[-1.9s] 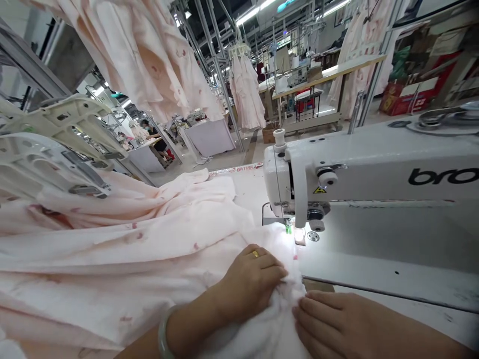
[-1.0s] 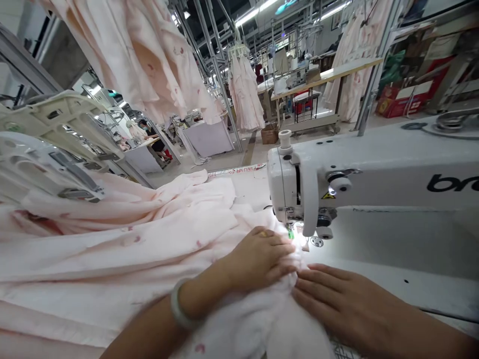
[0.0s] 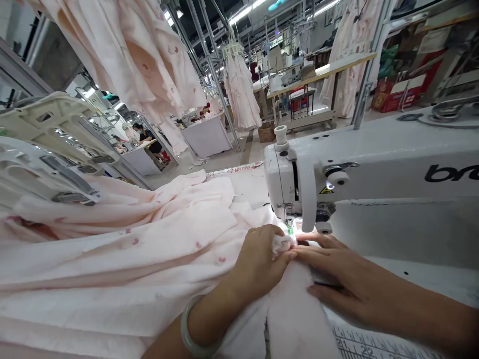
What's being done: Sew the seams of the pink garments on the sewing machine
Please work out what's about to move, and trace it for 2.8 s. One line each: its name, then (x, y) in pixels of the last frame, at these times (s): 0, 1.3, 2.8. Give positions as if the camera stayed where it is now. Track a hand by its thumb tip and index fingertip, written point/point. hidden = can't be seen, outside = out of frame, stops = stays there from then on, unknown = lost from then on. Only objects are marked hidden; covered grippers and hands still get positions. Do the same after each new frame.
left hand: (289, 251)/(284, 242) (287, 257)/(290, 266) (294, 265)/(302, 261)
right hand: (308, 287)/(284, 250) (322, 301)/(312, 307) (322, 286)/(305, 292)

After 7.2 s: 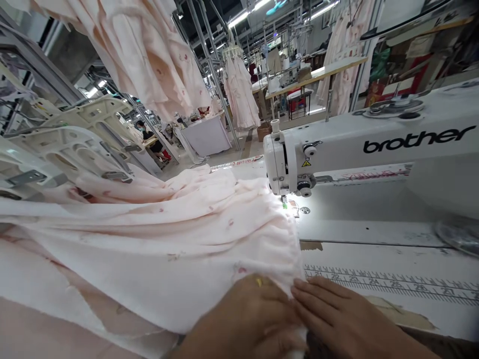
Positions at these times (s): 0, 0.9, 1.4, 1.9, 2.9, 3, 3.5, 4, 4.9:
pink printed fleece garment: (202, 249) (207, 227) (208, 224) (208, 226) (206, 223) stops
left hand: (306, 325)/(301, 319) (296, 230)/(296, 221) (287, 223)/(291, 216) (276, 222)/(287, 215) (274, 222)/(284, 218) (272, 216)/(281, 215) (282, 232)/(280, 233) (287, 223)/(281, 231) (285, 235)/(293, 232)

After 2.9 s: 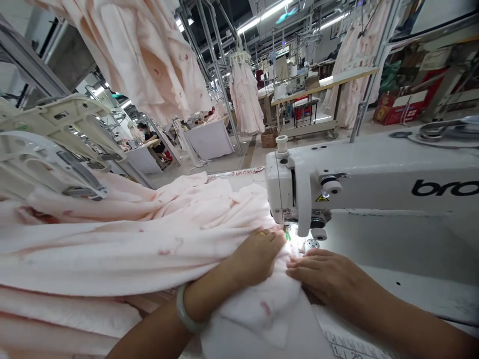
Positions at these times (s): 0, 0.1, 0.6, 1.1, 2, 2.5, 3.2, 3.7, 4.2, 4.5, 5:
pink printed fleece garment: (191, 251) (191, 249) (187, 256) (186, 257) (187, 256) (188, 239) (189, 242) (187, 254) (187, 242) (187, 242) (191, 247)
left hand: (273, 254)/(285, 249) (271, 246)/(282, 245) (282, 274)/(279, 276) (290, 264)/(280, 275) (285, 277)/(296, 273) (275, 252)/(287, 258) (263, 261)/(278, 249) (296, 283)/(297, 286) (288, 265)/(290, 268) (283, 272)/(292, 267) (290, 270)/(285, 278)
right hand: (296, 270)/(288, 283) (294, 264)/(291, 279) (302, 257)/(299, 267) (305, 275)/(300, 282) (305, 273)/(294, 270) (302, 257)/(288, 251) (303, 275)/(295, 278) (310, 308)/(311, 318) (302, 291)/(288, 286) (306, 285)/(301, 288) (304, 289)/(311, 301)

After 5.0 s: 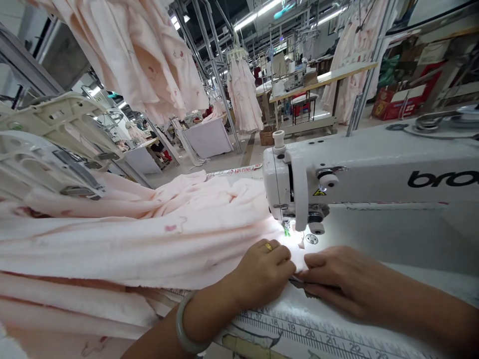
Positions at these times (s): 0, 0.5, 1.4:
left hand: (289, 265)/(284, 273) (282, 259)/(287, 256) (283, 260)/(292, 262)
right hand: (304, 283)/(310, 295) (303, 271)/(298, 275) (304, 262)/(300, 265)

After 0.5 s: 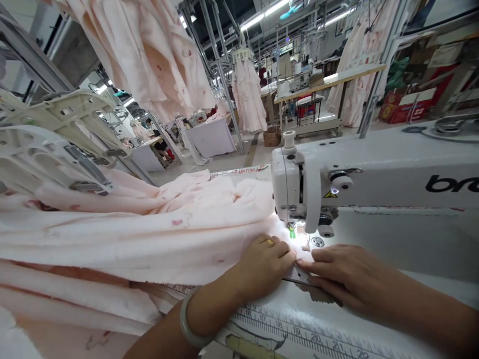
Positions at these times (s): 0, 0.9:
right hand: (309, 275)/(303, 279) (311, 265)/(306, 268)

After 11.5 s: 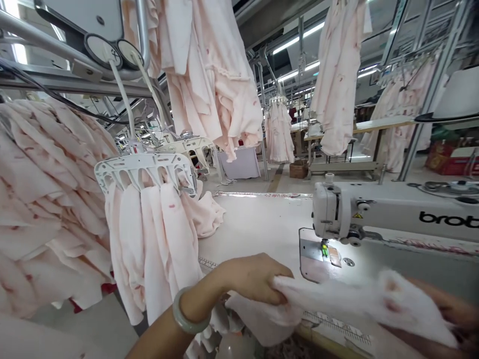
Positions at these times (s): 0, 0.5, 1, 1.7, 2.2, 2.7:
pink printed fleece garment: (337, 301) (292, 280) (271, 275) (268, 269) (273, 260) (274, 254)
left hand: (280, 304)/(285, 297) (259, 252)/(272, 252) (297, 239)/(300, 241) (316, 282)/(319, 275) (316, 275)/(326, 272) (316, 261)/(327, 258)

